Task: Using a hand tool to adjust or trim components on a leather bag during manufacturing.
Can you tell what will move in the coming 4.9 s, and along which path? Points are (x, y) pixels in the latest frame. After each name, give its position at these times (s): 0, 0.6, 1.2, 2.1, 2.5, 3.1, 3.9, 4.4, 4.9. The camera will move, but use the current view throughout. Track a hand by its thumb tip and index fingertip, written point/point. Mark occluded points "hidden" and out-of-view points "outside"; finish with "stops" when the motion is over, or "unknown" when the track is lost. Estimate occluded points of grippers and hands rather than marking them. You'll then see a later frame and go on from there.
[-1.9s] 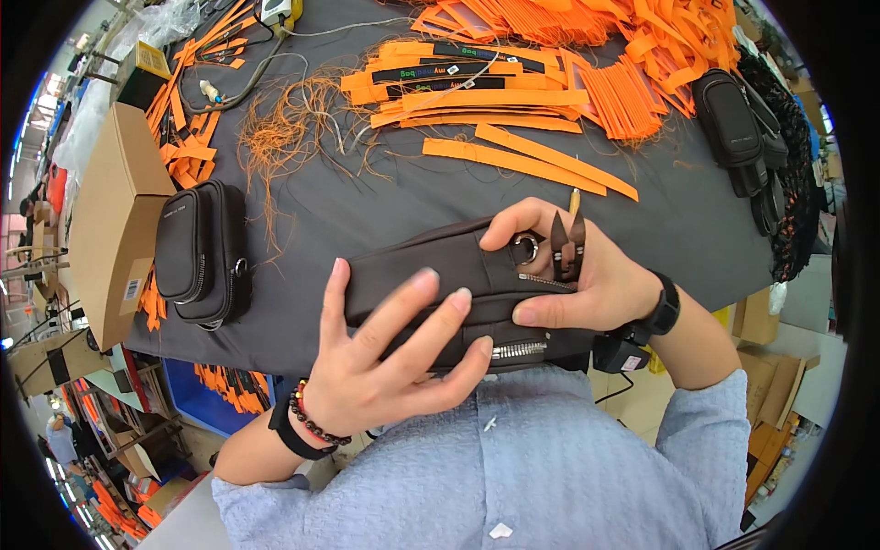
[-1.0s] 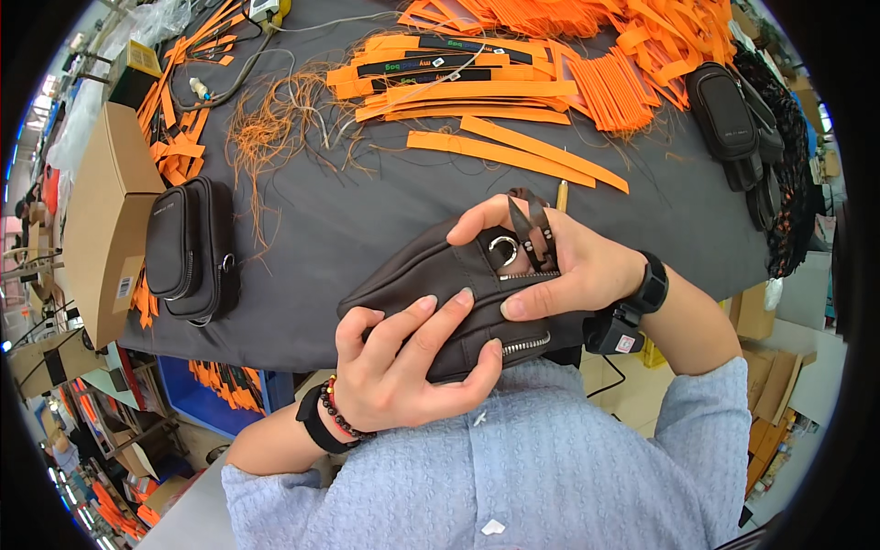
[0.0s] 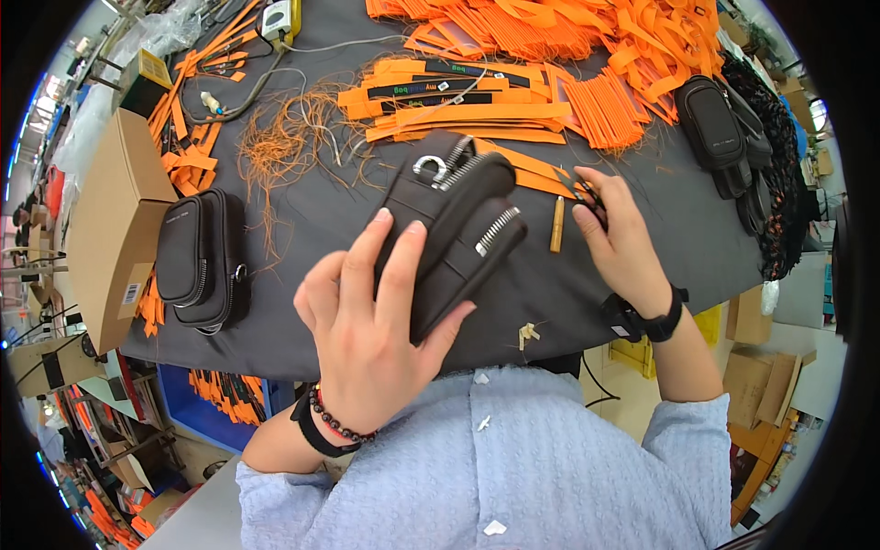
dark brown leather zip bag: (443, 231) (437, 314) (449, 380) (468, 370) (453, 343) (447, 345) stops
black thread snips: (586, 197) (555, 176) stops
wooden-handled awl: (558, 220) (558, 220) (558, 220) (558, 220) (552, 233) (564, 298) (555, 325) (563, 305) (542, 341)
left hand: (441, 311)/(413, 231) (413, 337)/(372, 268) (430, 413)/(463, 360) (463, 413)/(495, 354) (450, 403)/(475, 337) (457, 401)/(485, 313) (462, 385)/(478, 317) (455, 392)/(473, 321) (455, 400)/(475, 331)
right hand: (577, 212)/(580, 177) (472, 258)/(455, 242) (511, 380)/(475, 328) (503, 350)/(508, 318) (564, 239)/(544, 229) (554, 295)/(518, 298) (500, 338)/(497, 340) (515, 314)/(509, 333) (485, 347)/(487, 349)

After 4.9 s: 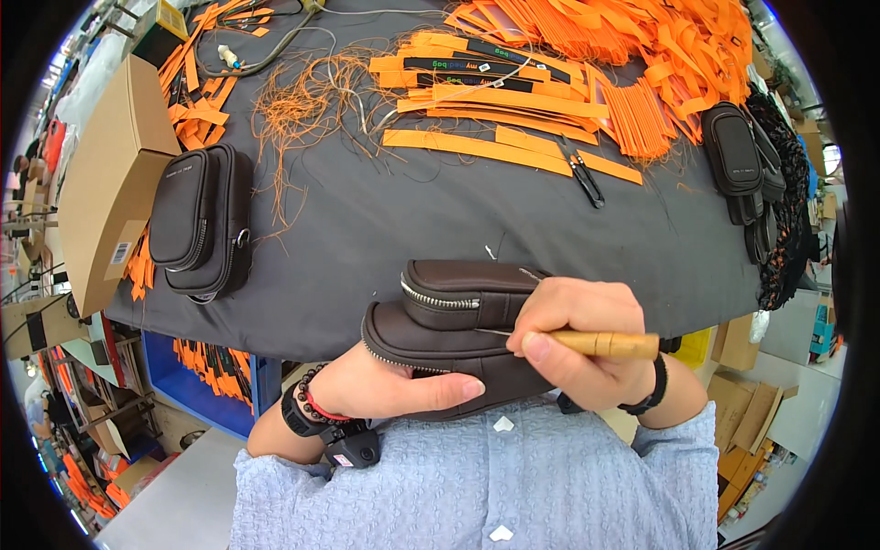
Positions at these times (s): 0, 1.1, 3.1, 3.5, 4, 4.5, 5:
wooden-handled awl: (584, 342) (594, 354) (604, 340) (586, 358) (603, 328) (593, 348) (699, 375)
left hand: (478, 395)/(503, 324) (473, 401)/(501, 339) (476, 399)/(505, 339) (474, 403)/(501, 341) (473, 399)/(502, 333) (471, 403)/(500, 339) (456, 410)/(500, 355)
right hand: (523, 343)/(525, 345) (534, 350)/(536, 353) (542, 338)/(540, 348) (521, 349)/(524, 354) (539, 327)/(533, 341) (537, 347)/(529, 356) (658, 366)/(617, 339)

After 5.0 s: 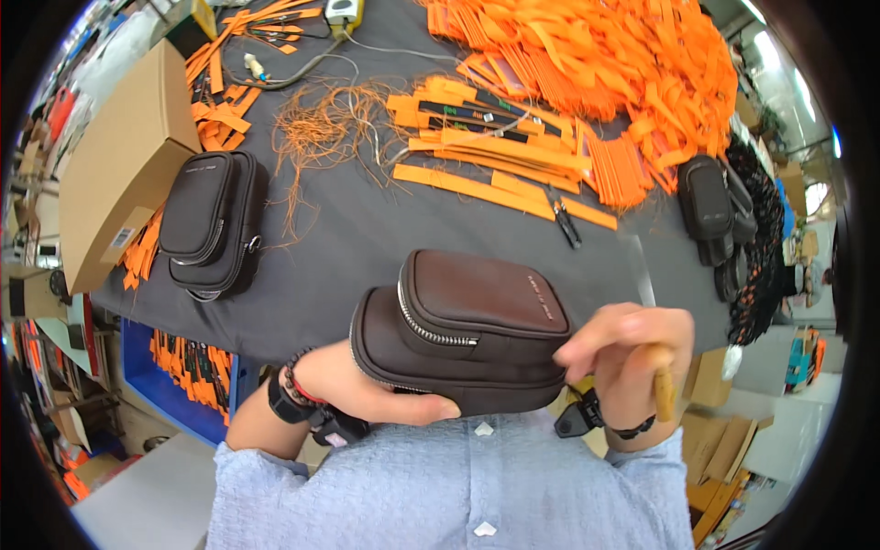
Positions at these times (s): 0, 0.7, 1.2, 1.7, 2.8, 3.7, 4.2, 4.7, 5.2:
dark brown leather zip bag: (462, 334) (524, 347) (479, 334) (471, 319) (480, 310) (476, 326) (470, 374) (487, 332) (451, 291)
wooden-handled awl: (660, 360) (644, 372) (584, 372) (562, 280) (551, 267) (567, 308) (536, 317) (550, 295) (545, 275)
left hand: (452, 411)/(492, 363) (500, 398)/(533, 325) (466, 390)/(482, 334) (447, 284)/(443, 281) (455, 306)/(437, 324) (456, 378)/(453, 328) (429, 366)/(442, 338) (448, 330)/(454, 297) (372, 306)/(390, 290)
right hand: (627, 361)/(593, 344) (542, 428)/(628, 351) (515, 385)/(561, 363) (519, 312)/(546, 268) (516, 287)/(533, 267) (514, 329)/(535, 300) (492, 361)/(502, 325) (504, 337)/(513, 291) (498, 328)/(532, 265)

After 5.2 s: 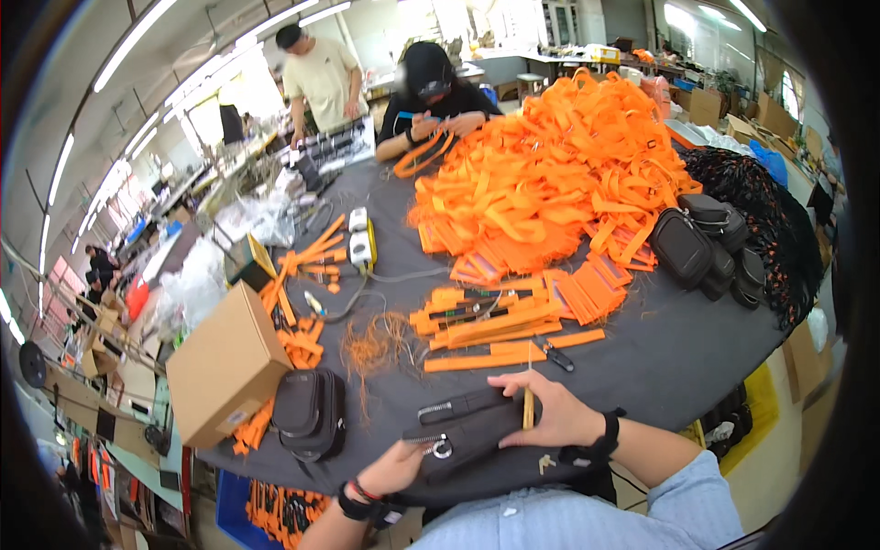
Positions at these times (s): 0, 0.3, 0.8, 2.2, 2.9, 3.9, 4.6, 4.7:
wooden-handled awl: (528, 399) (552, 409) (551, 419) (534, 415) (521, 434) (525, 420) stops
left hand: (428, 451)/(441, 440) (391, 446)/(399, 436) (437, 437)/(428, 417) (463, 455)/(471, 439) (476, 457)/(479, 435) (474, 437)/(480, 420) (468, 441)/(468, 417) (466, 443)/(466, 418)
right hand: (507, 443)/(514, 396) (524, 444)/(536, 407) (521, 449)/(533, 418) (512, 448)/(514, 419) (516, 445)/(498, 431) (513, 440)/(499, 413) stops

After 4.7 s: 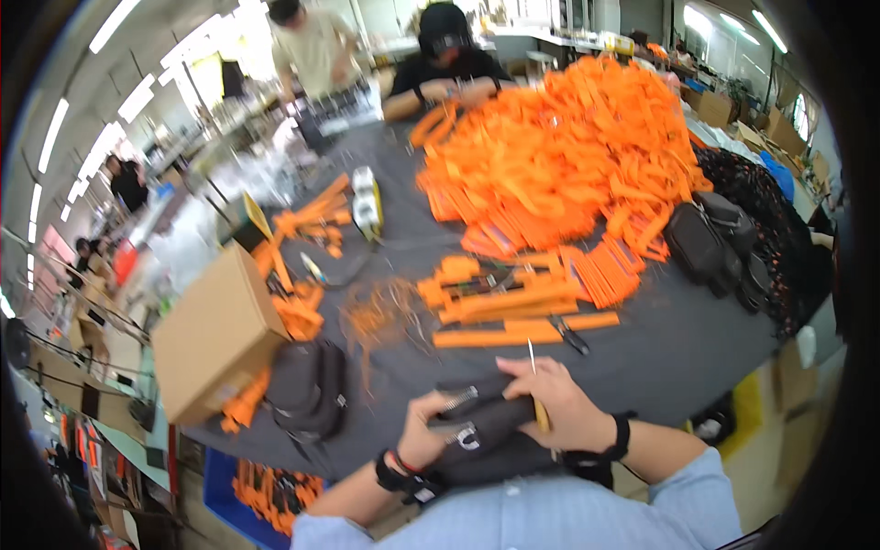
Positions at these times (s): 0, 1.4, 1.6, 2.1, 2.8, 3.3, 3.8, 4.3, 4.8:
dark brown leather zip bag: (481, 419) (499, 420) (500, 420) (505, 419) (509, 430) (498, 420) (506, 421) (513, 410) (545, 398)
wooden-handled awl: (539, 404) (560, 436) (559, 434) (567, 426) (582, 413) (574, 390) (587, 423) (590, 389) (615, 355)
left hand: (474, 427)/(474, 400) (491, 446)/(490, 423) (491, 448)/(489, 426) (497, 445)/(497, 424) (477, 460)/(491, 444) (452, 461)/(468, 454) (464, 450)/(478, 442) (501, 432)/(510, 424) (491, 420)/(491, 398)
right hand: (523, 427)/(514, 400) (527, 449)/(524, 443) (528, 448)/(524, 441) (530, 443)/(526, 435) (553, 459)/(557, 393) (545, 442)/(546, 374) (538, 459)/(562, 402) (542, 403)/(552, 378) (587, 349)/(576, 348)

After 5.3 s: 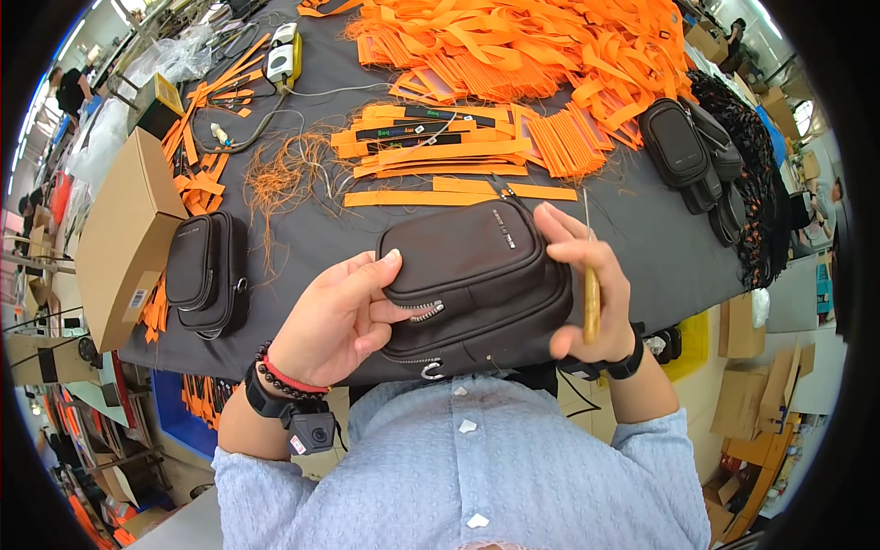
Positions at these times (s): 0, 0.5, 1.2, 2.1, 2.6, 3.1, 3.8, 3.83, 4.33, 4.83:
dark brown leather zip bag: (470, 282) (472, 288) (760, 284) (743, 276) stops
wooden-handled awl: (591, 289) (552, 336) (755, 314) (731, 194) (730, 200) (744, 217) (529, 264) (517, 268) (462, 296) (438, 327)
dark brown leather zip bag: (727, 217) (727, 217) (727, 217) (724, 207) (717, 210) (688, 161) (406, 263) (412, 264) (388, 307) (361, 346)
left hand: (386, 253)/(412, 261) (384, 265)/(410, 267) (326, 294)/(334, 281) (357, 306)/(360, 294) (359, 301)/(363, 289) (371, 288)/(374, 265) (416, 354)/(430, 358) (415, 354)/(434, 358) (386, 356)/(402, 312) (361, 375)/(377, 362)
right hand: (538, 359)/(549, 246) (527, 318)/(508, 295) (741, 307)/(766, 296) (720, 200)/(724, 192) (728, 198)/(735, 190) (717, 190)/(739, 181) (485, 305)/(483, 231) (473, 309)/(473, 230) (440, 317)/(417, 262) (400, 335)/(393, 306)

